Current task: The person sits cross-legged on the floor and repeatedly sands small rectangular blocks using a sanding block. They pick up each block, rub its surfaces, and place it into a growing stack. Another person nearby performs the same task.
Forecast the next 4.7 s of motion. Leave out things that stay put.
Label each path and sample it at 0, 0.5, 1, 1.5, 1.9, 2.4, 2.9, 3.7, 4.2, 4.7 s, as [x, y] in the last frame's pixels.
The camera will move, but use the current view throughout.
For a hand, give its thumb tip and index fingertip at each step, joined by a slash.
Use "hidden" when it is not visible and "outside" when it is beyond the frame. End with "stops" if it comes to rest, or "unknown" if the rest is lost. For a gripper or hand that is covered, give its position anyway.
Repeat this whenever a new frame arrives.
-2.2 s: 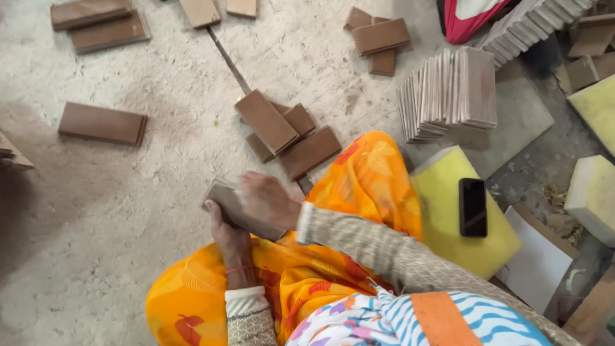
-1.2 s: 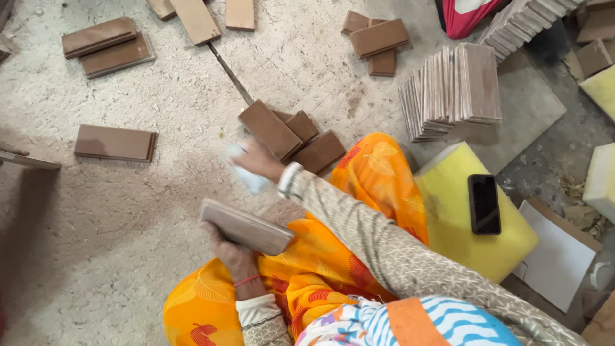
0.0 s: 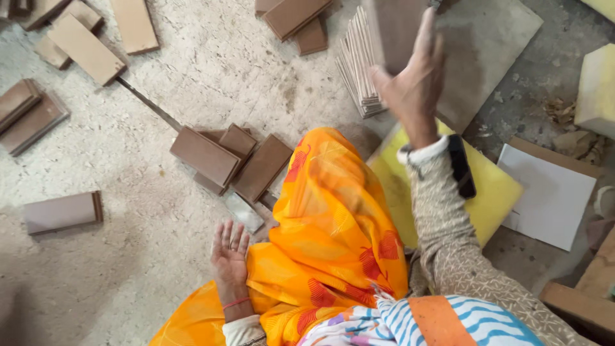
dusty brown rectangular block: [399, 24] [387, 63] [405, 39] [405, 39] [405, 39] [405, 39] [405, 39] [405, 39] hidden hidden
brown rectangular block: [205, 156] [205, 156] [205, 156] [194, 160] [208, 258] [190, 262] [182, 251] [196, 254] [198, 244] [208, 233]
pale grey sanding block: [244, 211] [244, 211] [244, 211] [244, 211] [244, 211] [250, 204] [249, 202] [233, 194] [239, 186] [215, 238]
left hand: [214, 238]/[220, 222] [224, 237]/[231, 227] [223, 236]/[231, 223] [219, 231]/[224, 220] [235, 261]/[199, 241] [185, 268]/[184, 262] [167, 271]/[177, 256] [178, 260]/[188, 251] [177, 255]/[193, 237] [177, 238]/[196, 221]
right hand: [375, 67]/[439, 10] [365, 59]/[392, 28] [236, 190]/[231, 153] [212, 189]/[218, 144] [223, 244]/[218, 253] [250, 247]/[229, 229] [255, 228]/[242, 214] [245, 206]/[232, 197] [247, 193]/[239, 180] [227, 245]/[205, 232]

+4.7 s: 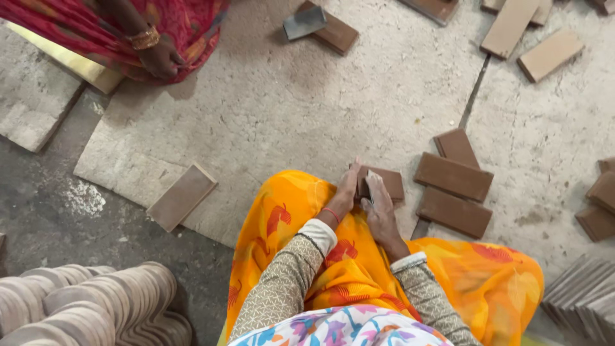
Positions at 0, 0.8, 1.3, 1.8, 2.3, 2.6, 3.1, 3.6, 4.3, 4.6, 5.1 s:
brown rectangular block: [381, 185] [355, 174] [353, 174] [354, 173] [360, 174] [366, 172] [368, 171] [370, 173] [361, 173] [371, 174] [371, 172]
pale grey sanding block: [366, 188] [363, 170] hidden hidden hidden [354, 183] [355, 183] [356, 184] hidden hidden hidden
left hand: [358, 155]/[373, 165] [332, 155]/[352, 151] [330, 157]/[351, 151] [329, 156]/[353, 154] [337, 158]/[357, 155] [335, 159]/[359, 158] [339, 156]/[363, 158] [341, 156]/[365, 156] [340, 155]/[359, 153] [337, 156]/[357, 148] [339, 150]/[358, 144]
right hand: [366, 202]/[372, 179] [352, 151]/[354, 138] [351, 150]/[358, 134] [346, 149]/[349, 147] [357, 149]/[364, 134] [356, 200]/[360, 175] [355, 194]/[359, 170] [356, 198]/[358, 174] [366, 163]/[368, 145] [345, 188]/[347, 164] [346, 184]/[347, 156]

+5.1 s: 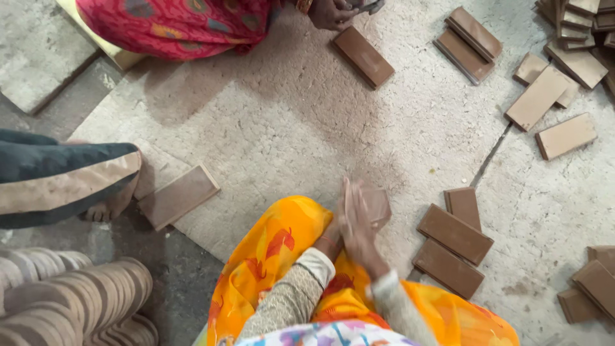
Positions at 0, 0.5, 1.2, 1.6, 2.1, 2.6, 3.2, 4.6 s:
left hand: [346, 180]/[364, 176] [341, 180]/[362, 175] [346, 181]/[370, 186] [340, 182]/[366, 178] [349, 173]/[379, 181] [358, 172]/[377, 180] [353, 183]/[360, 178] [347, 188]/[366, 189]
right hand: [349, 220]/[353, 190] [349, 203]/[356, 175] [345, 247]/[352, 216] [350, 209]/[358, 183] [364, 193]/[374, 174] [539, 218]/[566, 209] [364, 180]/[377, 156] [368, 203]/[370, 189]

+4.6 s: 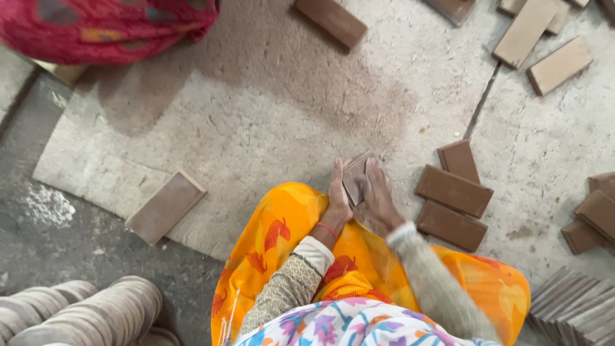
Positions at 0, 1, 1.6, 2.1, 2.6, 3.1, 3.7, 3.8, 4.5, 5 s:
brown rectangular block: [357, 179] [362, 178] [359, 177] [359, 179] [364, 175] [356, 182] [360, 179] [367, 171] [365, 166] [361, 167]
left hand: [336, 161]/[356, 158] [337, 160]/[363, 159] [336, 157]/[363, 154] [335, 158]/[362, 157] [331, 157]/[357, 150] [325, 160]/[358, 154] [329, 153]/[361, 145] [327, 155]/[354, 143] [342, 144]/[363, 146] [358, 154]/[359, 149]
right hand: [360, 174]/[360, 159] [368, 176]/[372, 158] [362, 156]/[365, 139] [359, 155]/[360, 135] [349, 164]/[353, 140] [360, 160]/[369, 141] [349, 146]/[353, 124] [335, 156]/[344, 128] [420, 192]/[396, 184] [398, 189]/[392, 180]

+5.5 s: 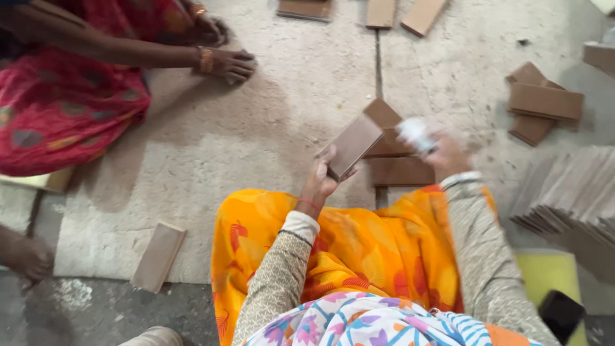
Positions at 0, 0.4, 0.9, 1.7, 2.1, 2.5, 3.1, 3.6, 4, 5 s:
brown rectangular block: [351, 147] [388, 150] [273, 132] [265, 166] [285, 102] [288, 111] [355, 115] [316, 158] [312, 172] [315, 178]
pale grey sanding block: [417, 136] [516, 130] [377, 139] [350, 190] [411, 101] [404, 89] [380, 124] [365, 146] [308, 169] [325, 165]
left hand: [332, 144]/[342, 140] [371, 143]/[378, 145] [255, 131]/[259, 133] [246, 159]/[258, 156] [227, 132]/[253, 118] [280, 143]/[288, 118] [326, 135]/[322, 113] [309, 174]/[301, 158] [298, 190]/[298, 178] [315, 185]/[311, 175]
right hand: [415, 139]/[410, 121] [521, 125]/[515, 115] [381, 141]/[367, 125] [348, 185]/[336, 174] [444, 101]/[410, 79] [413, 109]/[404, 78] unknown

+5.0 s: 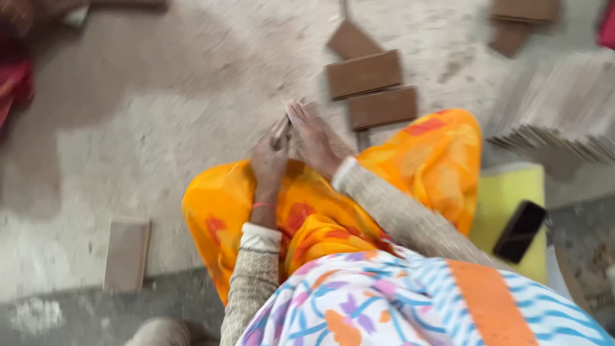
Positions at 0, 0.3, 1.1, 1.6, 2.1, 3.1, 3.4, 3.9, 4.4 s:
brown rectangular block: [284, 127] [286, 123] [295, 123] [290, 123] [290, 120] [299, 129] [302, 130] [274, 159] [283, 159]
pale grey sanding block: [293, 111] [290, 118] [280, 140] [278, 139] [287, 128] [472, 228] [457, 260] hidden hidden
left hand: [287, 136]/[279, 125] [288, 134]/[281, 119] [289, 141]/[285, 134] [287, 140]/[283, 131] [288, 137]/[280, 128] [292, 136]/[299, 126] [296, 142]/[305, 132] [270, 184]/[273, 155] [281, 183]/[285, 157]
right hand: [302, 129]/[292, 107] [304, 125]/[294, 96] [311, 162]/[286, 139] [303, 162]/[285, 133] [309, 153]/[288, 126] [477, 235]/[475, 231] [463, 257]/[463, 253] [442, 249]/[441, 248] [440, 209]/[437, 207]

